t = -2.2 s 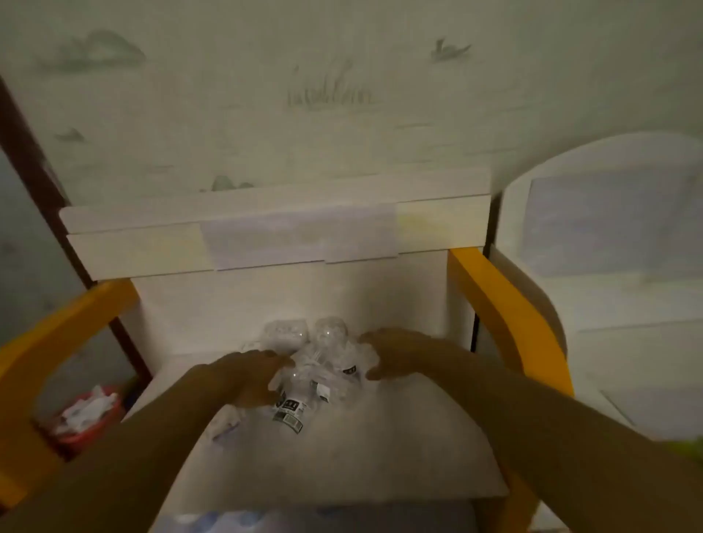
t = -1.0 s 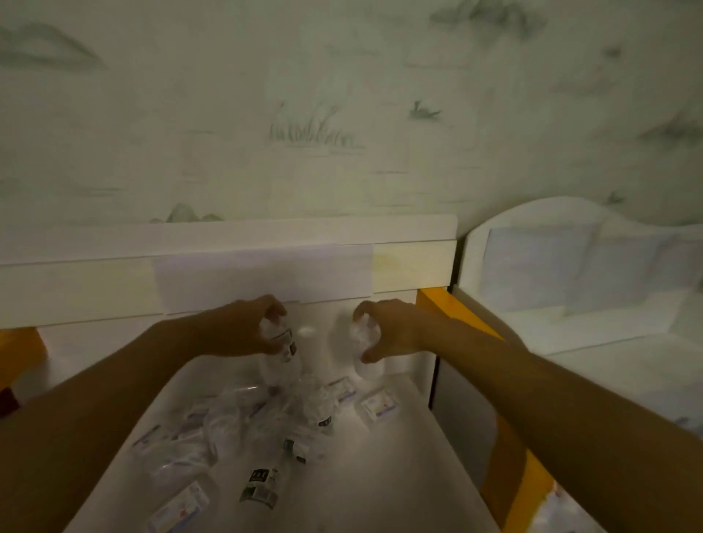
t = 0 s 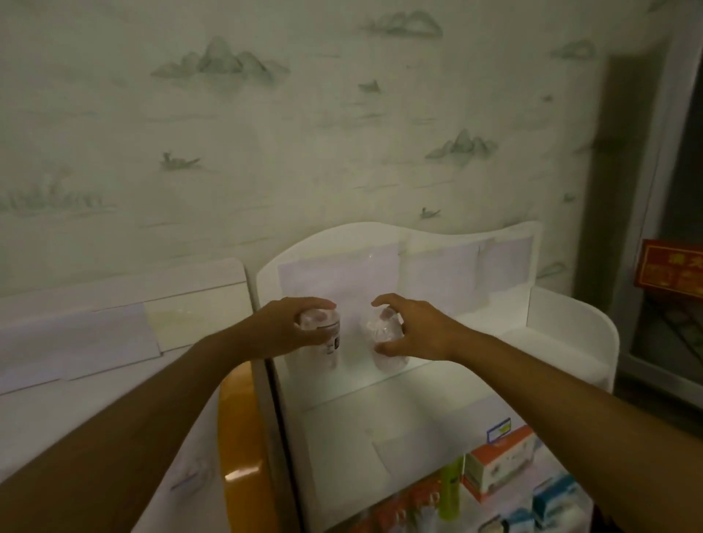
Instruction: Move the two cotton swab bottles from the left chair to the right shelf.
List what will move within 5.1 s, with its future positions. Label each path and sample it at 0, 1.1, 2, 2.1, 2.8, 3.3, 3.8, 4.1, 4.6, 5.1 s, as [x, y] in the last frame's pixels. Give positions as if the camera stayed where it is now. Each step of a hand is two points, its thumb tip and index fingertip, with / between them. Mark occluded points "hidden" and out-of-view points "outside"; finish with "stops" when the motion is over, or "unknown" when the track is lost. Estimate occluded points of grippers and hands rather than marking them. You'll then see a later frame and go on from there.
clear cotton swab bottle with black label: [321, 335] hidden [342, 401] [340, 396] [337, 391] stops
clear cotton swab bottle with black label: [384, 339] [383, 368] [363, 385] stops
clear cotton swab bottle with black label: [97, 501] [97, 501] [97, 501] [97, 501] [97, 501] [97, 501] [97, 501] [97, 501] [88, 498] [91, 427]
left hand: [336, 330]/[337, 305] [353, 402]/[349, 362] [341, 408]/[342, 376] [341, 394]/[339, 370] [180, 369]/[185, 350] outside outside outside outside outside/[4, 425]
right hand: [372, 348]/[371, 301] [385, 380]/[372, 350] [367, 398]/[355, 367] [369, 397]/[355, 363] [274, 327]/[265, 314] [103, 413]/[106, 389] [26, 494]/[41, 464] [53, 508]/[62, 466] [76, 514]/[82, 468] [66, 451]/[80, 396]

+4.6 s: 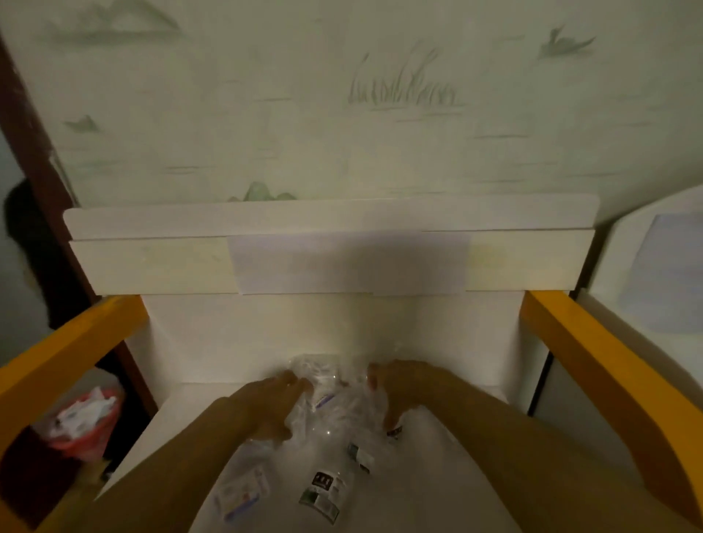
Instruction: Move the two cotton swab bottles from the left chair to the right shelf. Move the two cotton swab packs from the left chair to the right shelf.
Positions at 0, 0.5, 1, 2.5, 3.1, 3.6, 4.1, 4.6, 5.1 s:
clear cotton swab bottle with black label: [299, 409] [320, 354] [576, 313] [701, 441] [687, 455] [695, 430] [681, 421] stops
clear cotton swab bottle with black label: [382, 412] [430, 358] [688, 301] outside outside outside stops
left hand: [293, 434]/[315, 383] [332, 363]/[347, 328] [611, 331]/[623, 254] outside outside/[691, 410] [693, 428]/[683, 390] outside [614, 379]/[586, 332] [376, 449]/[377, 408]
right hand: [388, 428]/[374, 381] [418, 377]/[416, 321] [681, 329]/[675, 238] outside outside/[690, 409] outside/[682, 386] outside outside/[676, 327] [493, 393]/[476, 366]

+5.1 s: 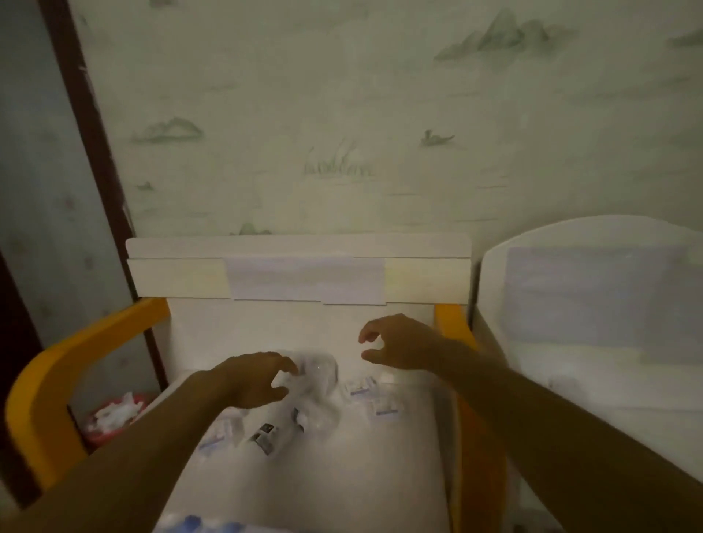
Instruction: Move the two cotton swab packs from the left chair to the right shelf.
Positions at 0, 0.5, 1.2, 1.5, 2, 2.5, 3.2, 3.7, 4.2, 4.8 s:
clear round cotton swab pack: hidden [282, 389] [299, 384] [292, 381] [281, 324] [371, 291] outside outside outside outside
small flat cotton swab pack: [360, 388] [354, 388] [346, 389] [343, 389] [342, 345] [426, 314] outside outside outside outside
left hand: [289, 387]/[300, 367] [249, 420]/[261, 398] [296, 402]/[292, 373] [294, 399]/[292, 370] [294, 325]/[291, 311] [385, 285]/[379, 269] outside outside outside outside
right hand: [361, 353]/[360, 340] [327, 393]/[333, 376] [341, 404]/[353, 378] [340, 403]/[352, 374] [332, 365]/[346, 334] [416, 333]/[434, 293] outside outside outside outside

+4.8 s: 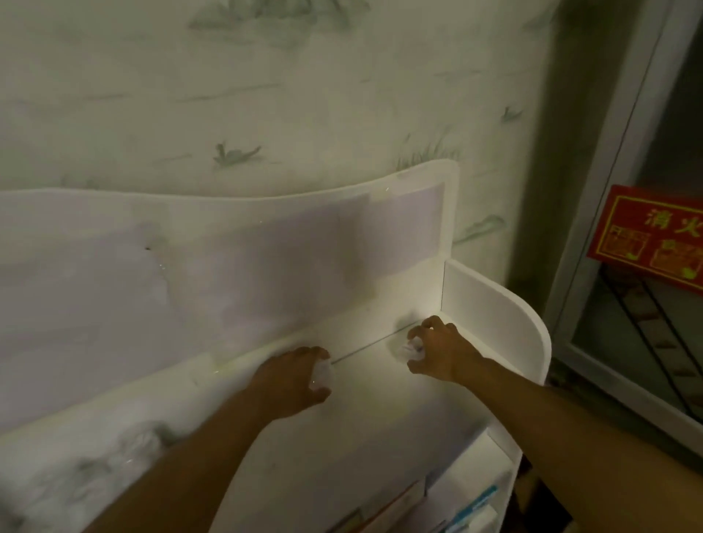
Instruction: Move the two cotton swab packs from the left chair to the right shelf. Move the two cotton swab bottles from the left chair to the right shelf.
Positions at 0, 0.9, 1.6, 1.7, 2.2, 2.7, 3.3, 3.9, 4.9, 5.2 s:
left hand: [332, 388]/[331, 350] [220, 378]/[233, 342] outside unknown
right hand: [407, 365]/[408, 336] [345, 310]/[347, 295] outside outside unknown

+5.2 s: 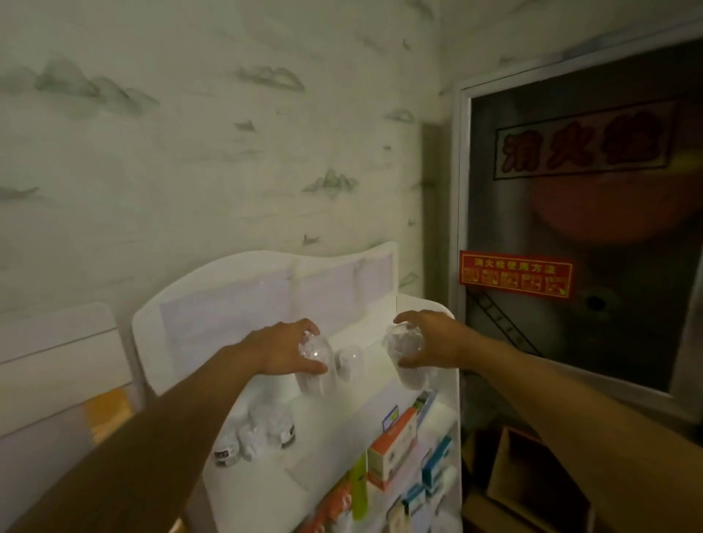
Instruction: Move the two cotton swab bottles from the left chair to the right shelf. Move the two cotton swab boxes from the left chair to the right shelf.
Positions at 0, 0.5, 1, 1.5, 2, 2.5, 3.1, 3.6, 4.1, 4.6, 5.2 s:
clear round cotton swab bottle: [315, 363] [330, 376] [325, 375] [334, 362] stops
clear round cotton swab bottle: [409, 354] [417, 372] [364, 367] stops
clear cotton swab container with dark label: outside outside outside outside outside outside outside outside outside outside [32, 425]
left hand: [330, 369]/[321, 333] [338, 380]/[332, 352] [336, 377]/[329, 353] [332, 362]/[329, 338] [296, 354]/[292, 345] [99, 405]/[88, 383] outside outside outside outside outside
right hand: [393, 363]/[392, 322] [405, 374]/[400, 346] [359, 371]/[360, 352] [359, 369]/[355, 349] [332, 345]/[325, 336] [203, 360]/[192, 356] outside outside outside outside [9, 460]/[37, 374]

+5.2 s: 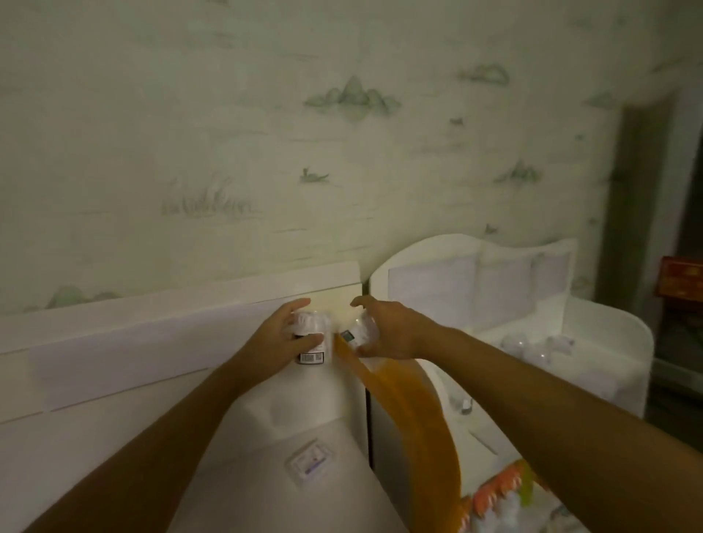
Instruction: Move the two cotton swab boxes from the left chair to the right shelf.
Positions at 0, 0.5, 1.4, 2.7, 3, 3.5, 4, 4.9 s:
clear cotton swab container with barcode label: [311, 337] [484, 330] [513, 368] [472, 407] [459, 412] [456, 403] [475, 382] hidden
clear cotton swab container with dark label: [359, 332] [541, 336] [569, 352] [511, 393] [495, 399] [485, 402] [491, 401] hidden
left hand: [318, 336]/[311, 299] [493, 332]/[482, 303] [521, 374]/[511, 346] [475, 420]/[452, 386] [448, 415]/[436, 386] [445, 398]/[432, 379] [392, 357]/[377, 345] outside
right hand: [349, 351]/[350, 301] [535, 356]/[527, 308] [565, 363]/[556, 340] [501, 411]/[473, 386] [481, 417]/[452, 388] [468, 421]/[438, 389] [430, 352]/[414, 342] [208, 491]/[192, 473]

